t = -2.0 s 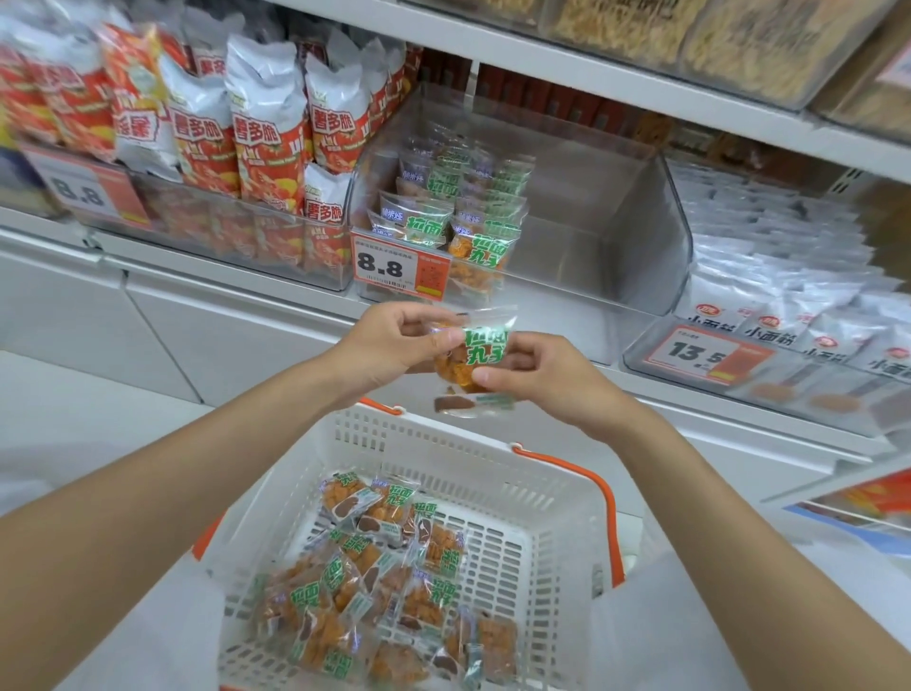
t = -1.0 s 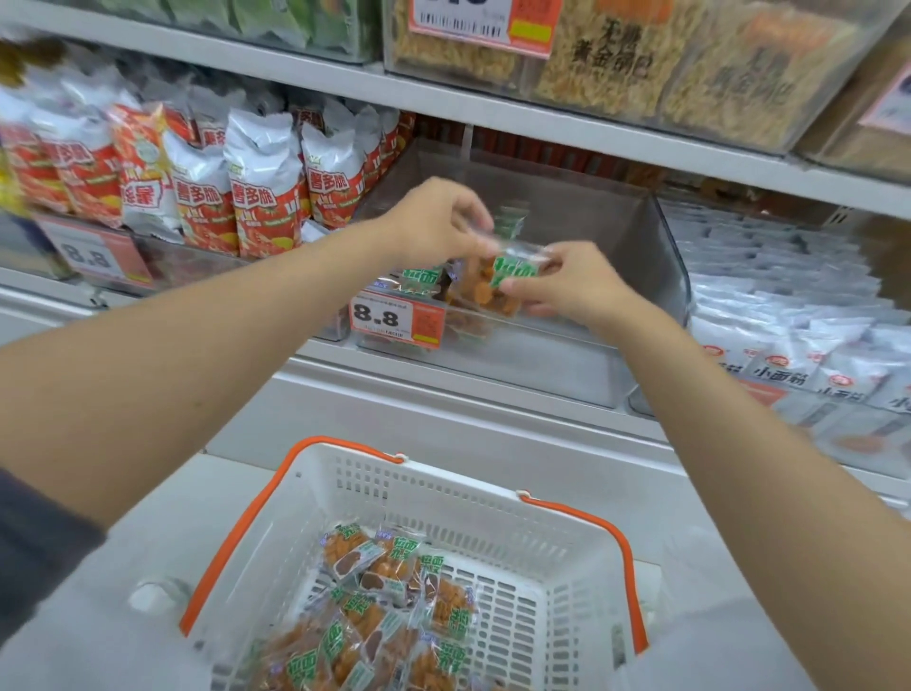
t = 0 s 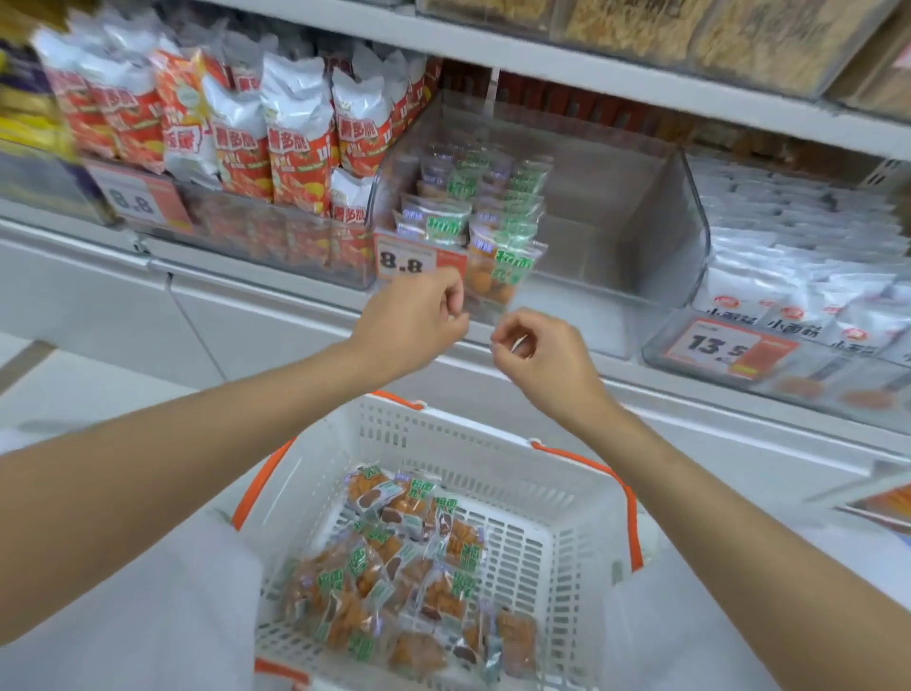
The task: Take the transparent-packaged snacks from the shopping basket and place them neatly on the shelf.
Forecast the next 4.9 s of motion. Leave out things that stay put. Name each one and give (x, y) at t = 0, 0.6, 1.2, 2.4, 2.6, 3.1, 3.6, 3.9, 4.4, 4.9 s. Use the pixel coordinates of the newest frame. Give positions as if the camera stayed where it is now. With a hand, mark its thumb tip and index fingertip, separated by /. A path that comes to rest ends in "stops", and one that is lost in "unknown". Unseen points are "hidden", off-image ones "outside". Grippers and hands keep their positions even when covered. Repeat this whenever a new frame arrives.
clear snack packet with green lettering: (464, 544) (464, 544) (460, 540) (550, 188) (526, 218) (508, 236) (501, 261) (494, 271) stops
left hand: (461, 317)/(452, 313) (412, 512)/(408, 505) (413, 518)/(415, 508) (535, 214)/(533, 201) (501, 228)/(507, 203) (497, 230)/(488, 231) (517, 227)/(488, 246) (507, 246)/(460, 255) (496, 248)/(477, 260) (508, 225)/(503, 227)
right hand: (497, 349)/(493, 348) (474, 538)/(475, 518) (479, 571)/(476, 515) (553, 223)/(575, 188) (537, 243)/(548, 211) (526, 223)/(523, 246) (513, 244)/(542, 270) (503, 252)/(519, 281) (497, 249)/(507, 270) (532, 203)/(539, 236)

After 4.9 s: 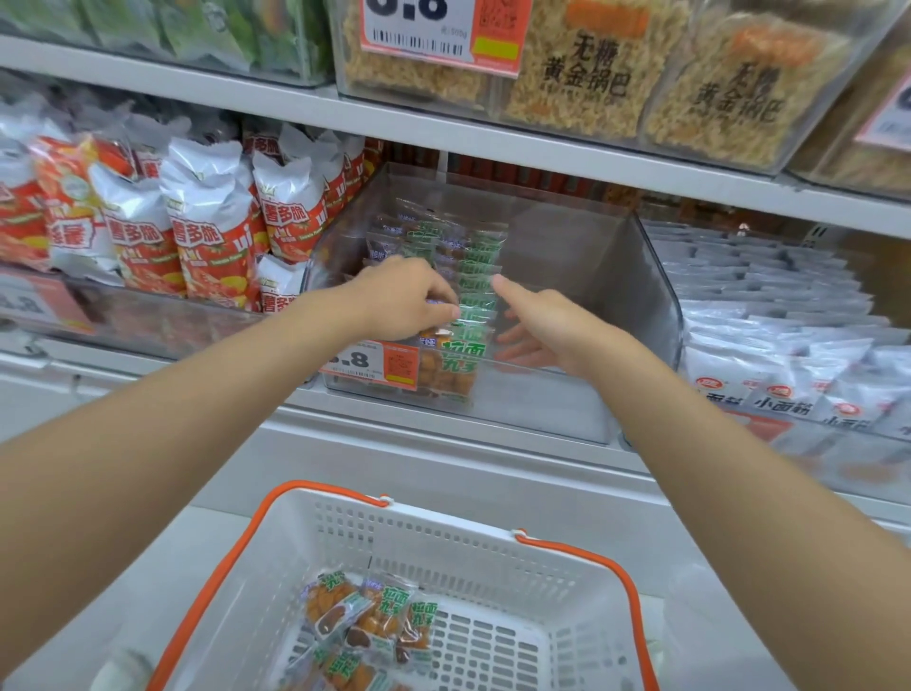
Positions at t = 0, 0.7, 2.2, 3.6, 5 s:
clear snack packet with green lettering: hidden hidden outside (471, 492) (527, 268)
left hand: (463, 308)/(458, 307) (443, 304)/(451, 308) outside/(371, 682) (484, 498)/(480, 482) (500, 226)/(507, 233)
right hand: (487, 281)/(499, 311) (469, 276)/(475, 304) outside/(458, 690) (517, 478)/(504, 481) (524, 277)/(527, 277)

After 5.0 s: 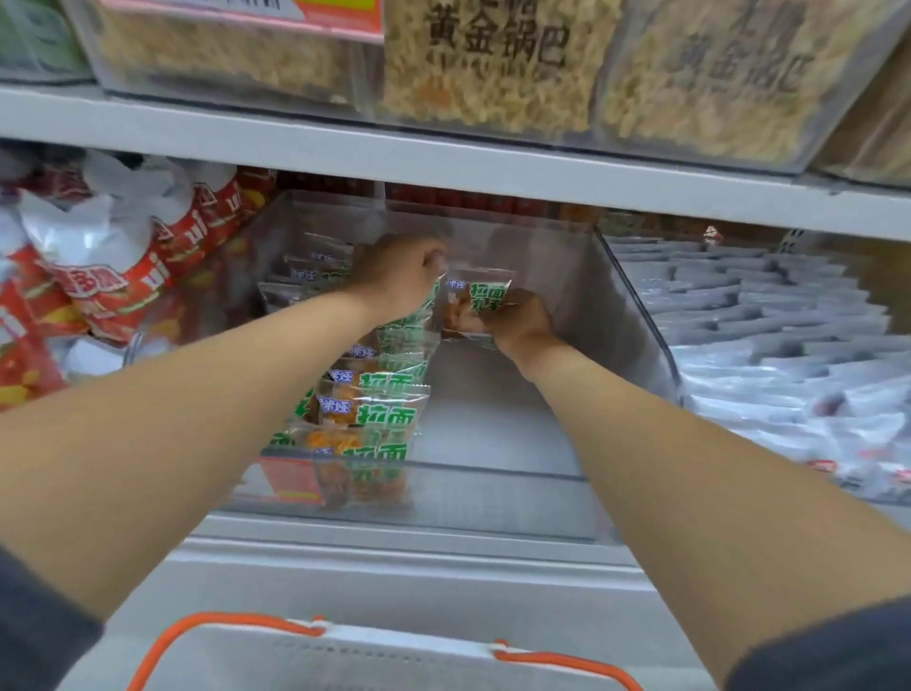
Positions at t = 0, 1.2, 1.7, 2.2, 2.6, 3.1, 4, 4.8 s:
clear snack packet with green lettering: (475, 303) (460, 351) (460, 351) (460, 351) (460, 351) (460, 351) hidden hidden
clear snack packet with green lettering: outside outside outside outside outside outside (500, 359) (473, 312)
left hand: (436, 256)/(448, 262) (378, 654)/(367, 650) outside outside outside (331, 656)/(381, 666) (482, 310)/(458, 271) (436, 272)/(443, 262)
right hand: (474, 313)/(478, 312) (426, 624)/(419, 610) outside outside outside (443, 611)/(420, 675) (491, 364)/(506, 340) (439, 328)/(491, 300)

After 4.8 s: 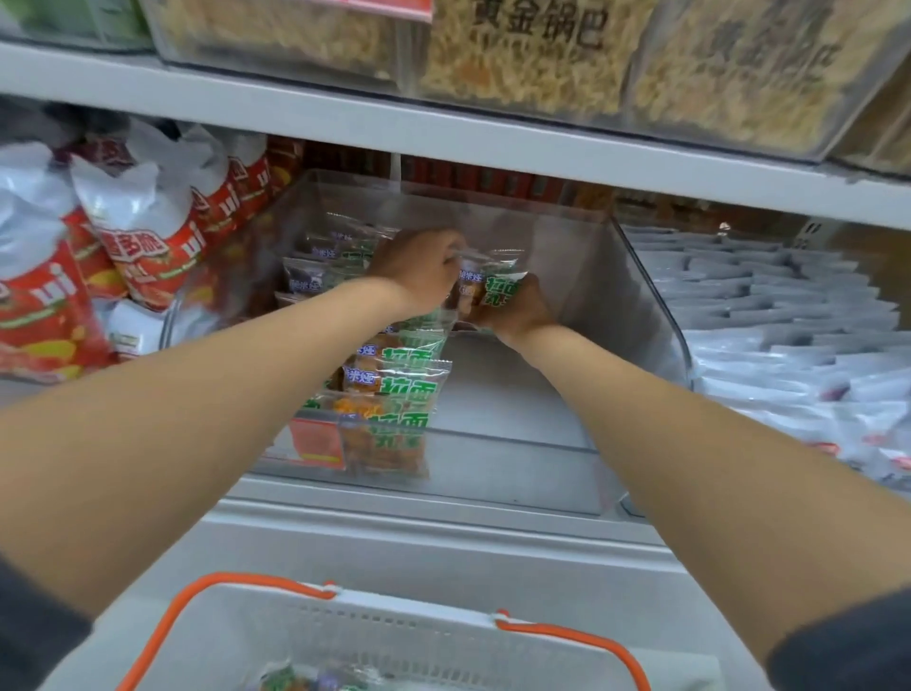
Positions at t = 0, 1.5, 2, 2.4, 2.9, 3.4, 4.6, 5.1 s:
clear snack packet with green lettering: (488, 295) (483, 324) (483, 324) (483, 324) (483, 324) (483, 324) hidden hidden
clear snack packet with green lettering: outside outside outside outside outside (391, 627) (500, 302) (487, 307)
left hand: (454, 255)/(460, 246) outside outside outside outside (420, 629)/(417, 596) (473, 269)/(478, 260) (458, 256)/(469, 258)
right hand: (455, 310)/(505, 286) outside outside outside outside (447, 568)/(433, 568) (501, 306)/(516, 299) (469, 314)/(494, 315)

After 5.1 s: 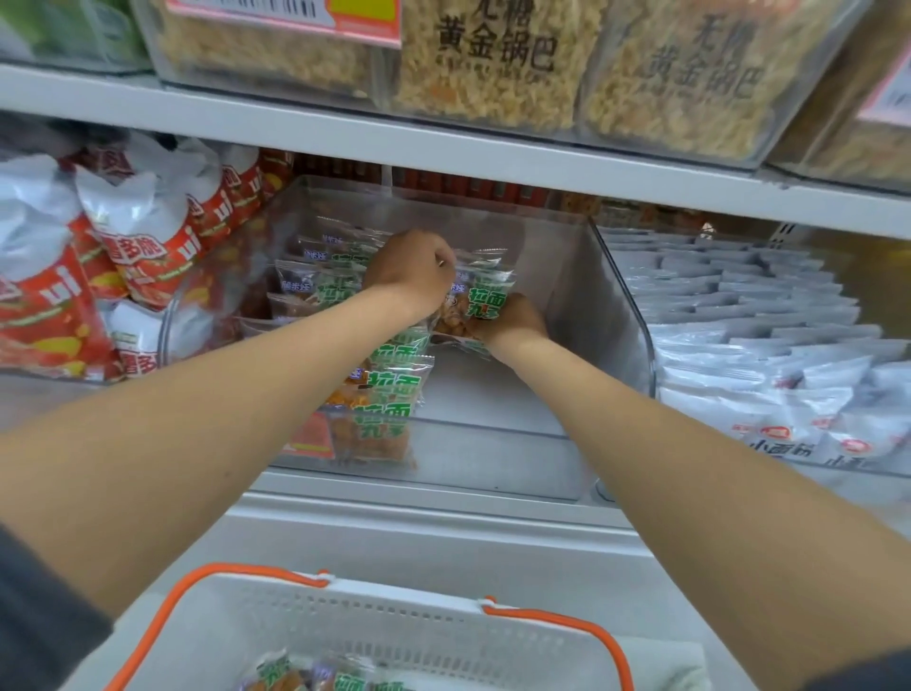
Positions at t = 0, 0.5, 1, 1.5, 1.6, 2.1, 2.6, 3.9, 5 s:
clear snack packet with green lettering: outside outside outside outside outside outside outside (410, 512) (467, 319)
left hand: (443, 258)/(454, 260) (437, 300)/(427, 299) (370, 569)/(353, 574) outside outside outside/(274, 682) outside/(239, 674) (385, 424)/(386, 482) (439, 268)/(442, 267)
right hand: (455, 313)/(480, 314) (502, 327)/(501, 299) (425, 580)/(410, 573) outside outside outside outside (462, 447)/(458, 491) (452, 339)/(484, 316)

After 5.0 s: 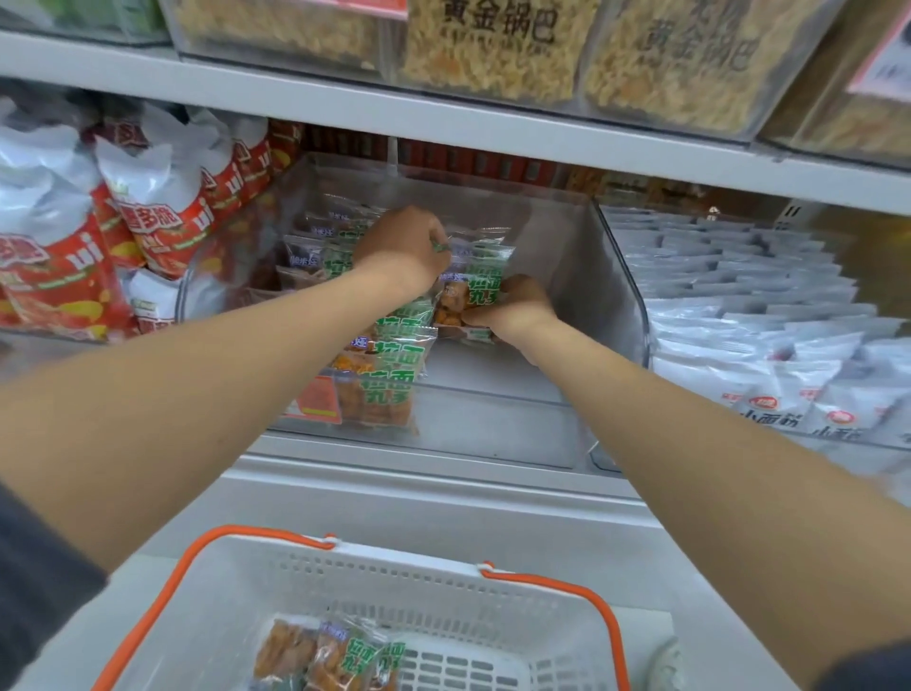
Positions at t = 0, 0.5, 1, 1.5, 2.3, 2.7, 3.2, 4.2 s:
clear snack packet with green lettering: (346, 658) (346, 658) (346, 658) (346, 658) (337, 665) (345, 650) (388, 575) (497, 284)
left hand: (443, 245)/(446, 244) (444, 253)/(441, 250) (414, 331)/(402, 330) (313, 645)/(307, 637) (267, 670)/(270, 663) (303, 614)/(253, 676) (361, 528)/(371, 600) (463, 218)/(461, 279)
right hand: (455, 316)/(487, 294) (458, 311)/(499, 296) (472, 361)/(464, 342) (382, 624)/(373, 604) (345, 680)/outside (361, 654)/(373, 665) (352, 548)/(380, 554) (485, 314)/(495, 277)

